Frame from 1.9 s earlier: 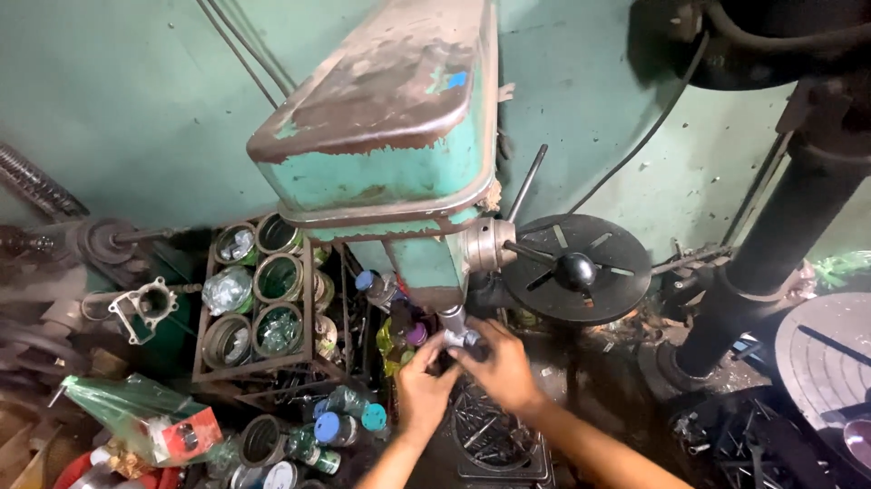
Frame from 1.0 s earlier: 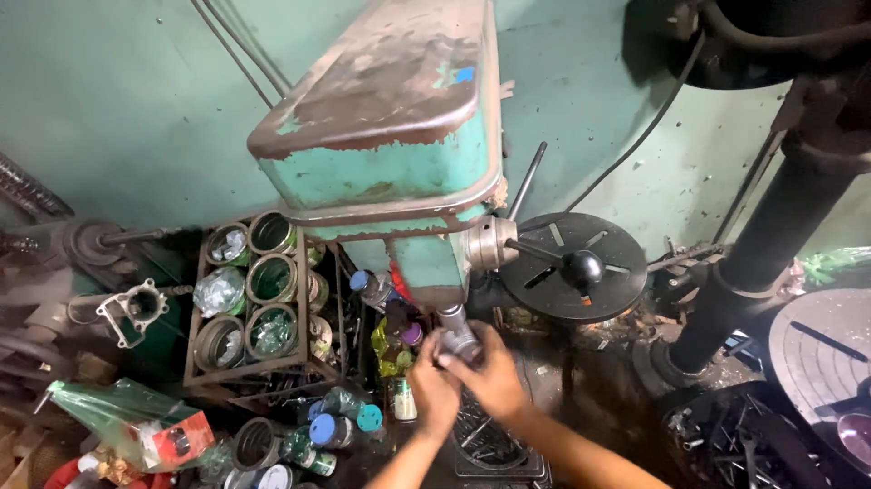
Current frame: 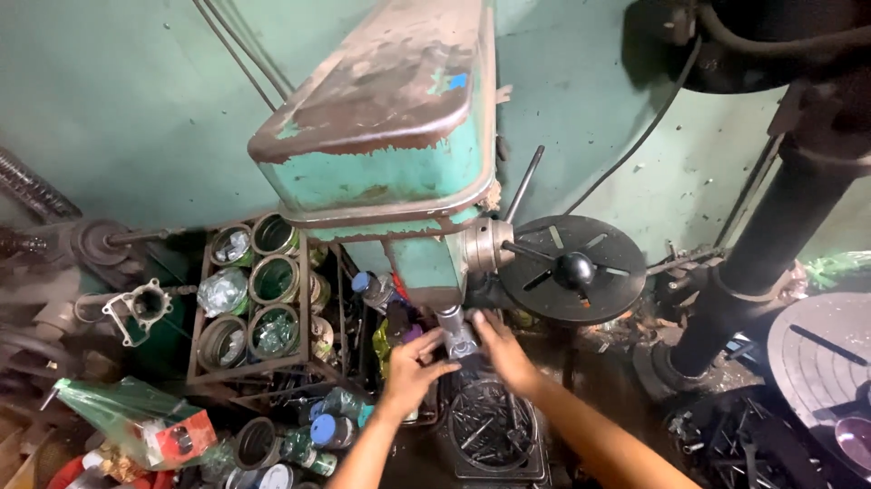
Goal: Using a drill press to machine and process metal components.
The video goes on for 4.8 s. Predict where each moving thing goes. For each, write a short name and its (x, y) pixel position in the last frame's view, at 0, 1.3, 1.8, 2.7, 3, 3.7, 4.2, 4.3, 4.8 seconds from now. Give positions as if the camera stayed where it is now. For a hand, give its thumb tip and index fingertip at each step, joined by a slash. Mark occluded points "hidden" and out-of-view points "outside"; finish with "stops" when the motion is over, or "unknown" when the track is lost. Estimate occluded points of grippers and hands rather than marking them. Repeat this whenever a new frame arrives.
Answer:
left hand: (456, 370)/(444, 328) (454, 365)/(436, 332) (453, 373)/(445, 331) (465, 362)/(447, 326) (467, 360)/(448, 334) (461, 369)/(450, 333) (450, 354)/(432, 323) (453, 358)/(434, 312) (466, 364)/(446, 333)
right hand: (479, 318)/(469, 315) (457, 353)/(462, 317) (471, 321)/(453, 315) (472, 329)/(465, 319) (454, 354)/(470, 321) (483, 313)/(465, 319) (479, 335)/(468, 313) (477, 329)/(461, 311) (456, 355)/(469, 321)

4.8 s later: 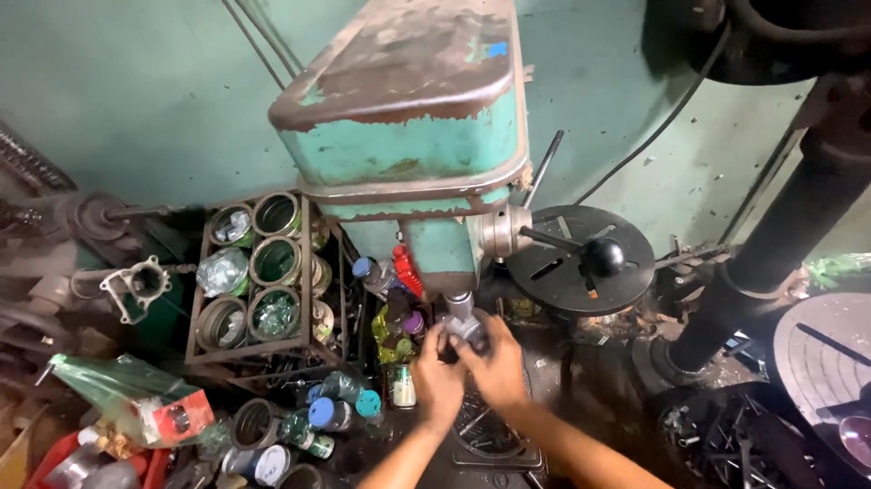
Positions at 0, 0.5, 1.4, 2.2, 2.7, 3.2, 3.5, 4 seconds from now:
small aluminium piston: (464, 330) (466, 331) (479, 400) (539, 445) (554, 429) stops
steel piston pin: hidden hidden hidden (461, 444) (502, 427) (525, 430) (525, 431) (524, 441)
left hand: (467, 355)/(448, 323) (450, 374)/(433, 332) (355, 200)/(353, 204) (469, 441)/(460, 453) (504, 447)/(511, 421) (520, 449)/(516, 433) (519, 450)/(521, 428) (520, 456)/(518, 438)
right hand: (457, 345)/(472, 312) (485, 321)/(470, 316) (486, 378)/(480, 405) (550, 420)/(525, 422) (562, 407)/(536, 401) (562, 406)/(535, 408) (553, 410)/(537, 409) (547, 418)/(540, 421)

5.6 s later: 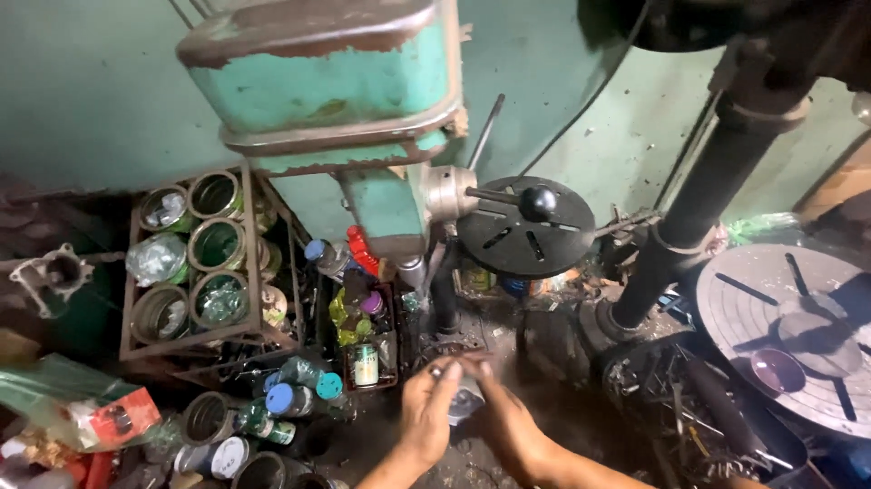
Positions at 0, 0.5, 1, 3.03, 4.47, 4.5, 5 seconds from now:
small aluminium piston: (463, 401) (383, 368) (382, 352) hidden hidden hidden hidden
steel piston pin: (438, 372) (369, 341) hidden hidden hidden hidden hidden
left hand: (448, 367)/(472, 368) (355, 330)/(391, 338) (364, 325)/(374, 333) unknown

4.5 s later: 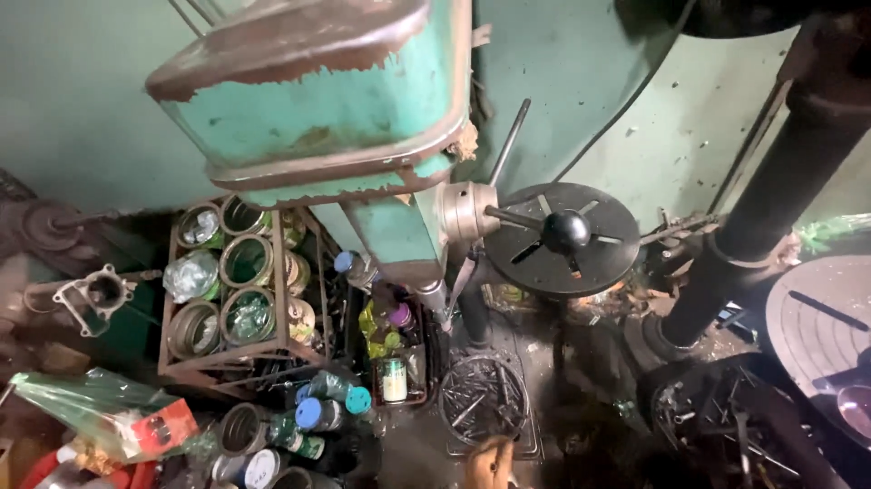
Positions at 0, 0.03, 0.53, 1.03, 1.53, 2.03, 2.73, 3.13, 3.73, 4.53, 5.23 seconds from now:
small aluminium piston: hidden hidden hidden (452, 440) (462, 423) (481, 402) (468, 382) (468, 386) (463, 377) (455, 377) (464, 376)
pinkish sandpaper strip: (461, 278) (461, 278) (461, 278) (461, 278) (461, 278) (461, 278) (431, 341) (407, 326) (431, 325) (446, 329) (415, 307)
left hand: (508, 448)/(510, 449) (506, 446)/(509, 450) (475, 425)/(473, 437) (426, 393)/(442, 419) (432, 376)/(439, 384) (421, 361)/(424, 354) (438, 335)/(438, 323) (433, 338)/(435, 326) (439, 332)/(433, 325) (340, 238)/(328, 240) (443, 343)/(445, 325)

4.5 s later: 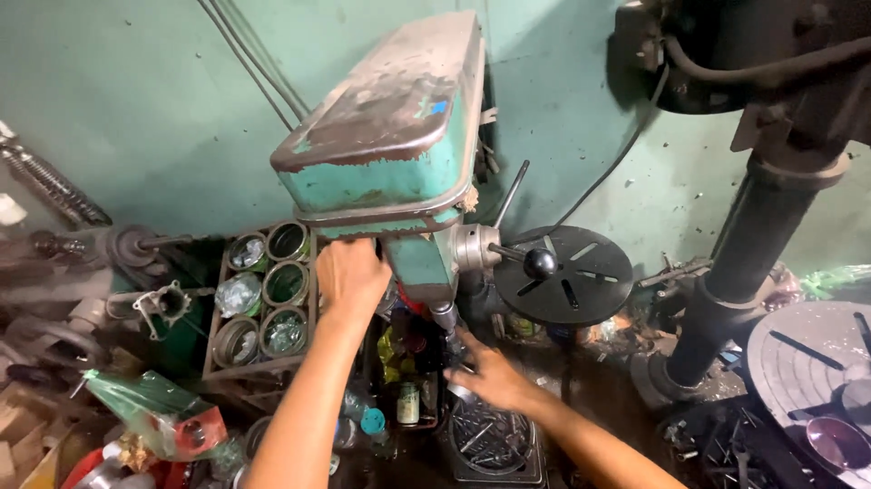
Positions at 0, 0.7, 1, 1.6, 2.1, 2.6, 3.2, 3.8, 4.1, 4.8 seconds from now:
small aluminium piston: (461, 386) (469, 387) (474, 392) (473, 385) (500, 365) (492, 370) (467, 378) (467, 379) (472, 387) (479, 364)
pinkish sandpaper strip: (456, 345) (429, 323) hidden hidden hidden hidden (435, 336) (458, 340) (456, 342) hidden
left hand: (371, 258)/(361, 259) (453, 356)/(455, 341) (454, 350)/(453, 339) (458, 345)/(453, 339) (463, 345)/(456, 338) (463, 345)/(456, 339) (379, 314)/(369, 311) (364, 263)/(363, 249) (442, 363)/(451, 338) (455, 361)/(460, 332)
right hand: (449, 376)/(460, 329) (458, 370)/(460, 333) (460, 376)/(462, 330) (459, 366)/(464, 328) (503, 359)/(491, 350) (492, 354)/(481, 346) (463, 357)/(465, 326) (463, 356)/(464, 326) (469, 363)/(470, 336) (477, 386)/(482, 360)

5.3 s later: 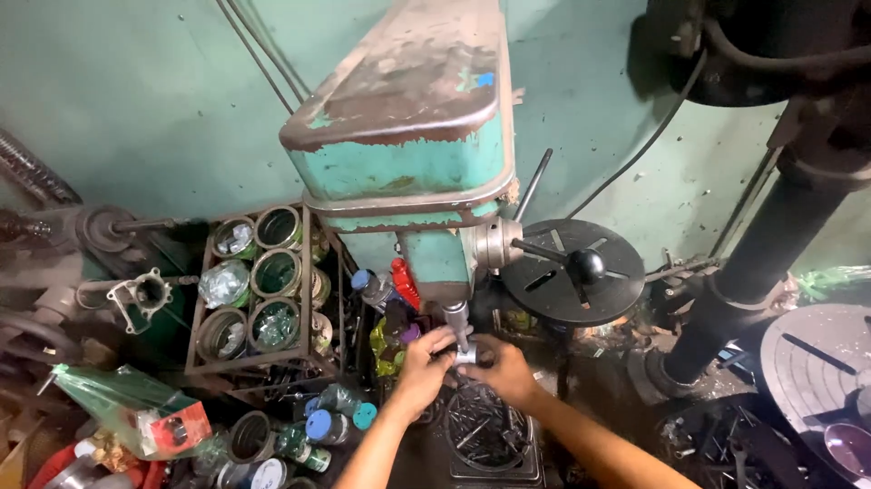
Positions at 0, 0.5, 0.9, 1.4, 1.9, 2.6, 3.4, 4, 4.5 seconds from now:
small aluminium piston: (467, 353) (463, 339) (462, 340) (462, 338) (462, 344) (460, 337) (463, 343) stops
left hand: (452, 359)/(456, 331) (452, 357)/(453, 319) (451, 360)/(449, 323) (455, 361)/(447, 331) (466, 365)/(454, 321) (468, 366)/(449, 331) (461, 368)/(450, 328) (448, 367)/(436, 318) (459, 358)/(451, 330)
right hand: (465, 375)/(466, 342) (467, 351)/(464, 321) (477, 324)/(461, 312) (451, 350)/(460, 317) (474, 343)/(467, 310) (455, 351)/(463, 317) (474, 320)/(460, 313) (470, 343)/(470, 307) (447, 360)/(471, 322)

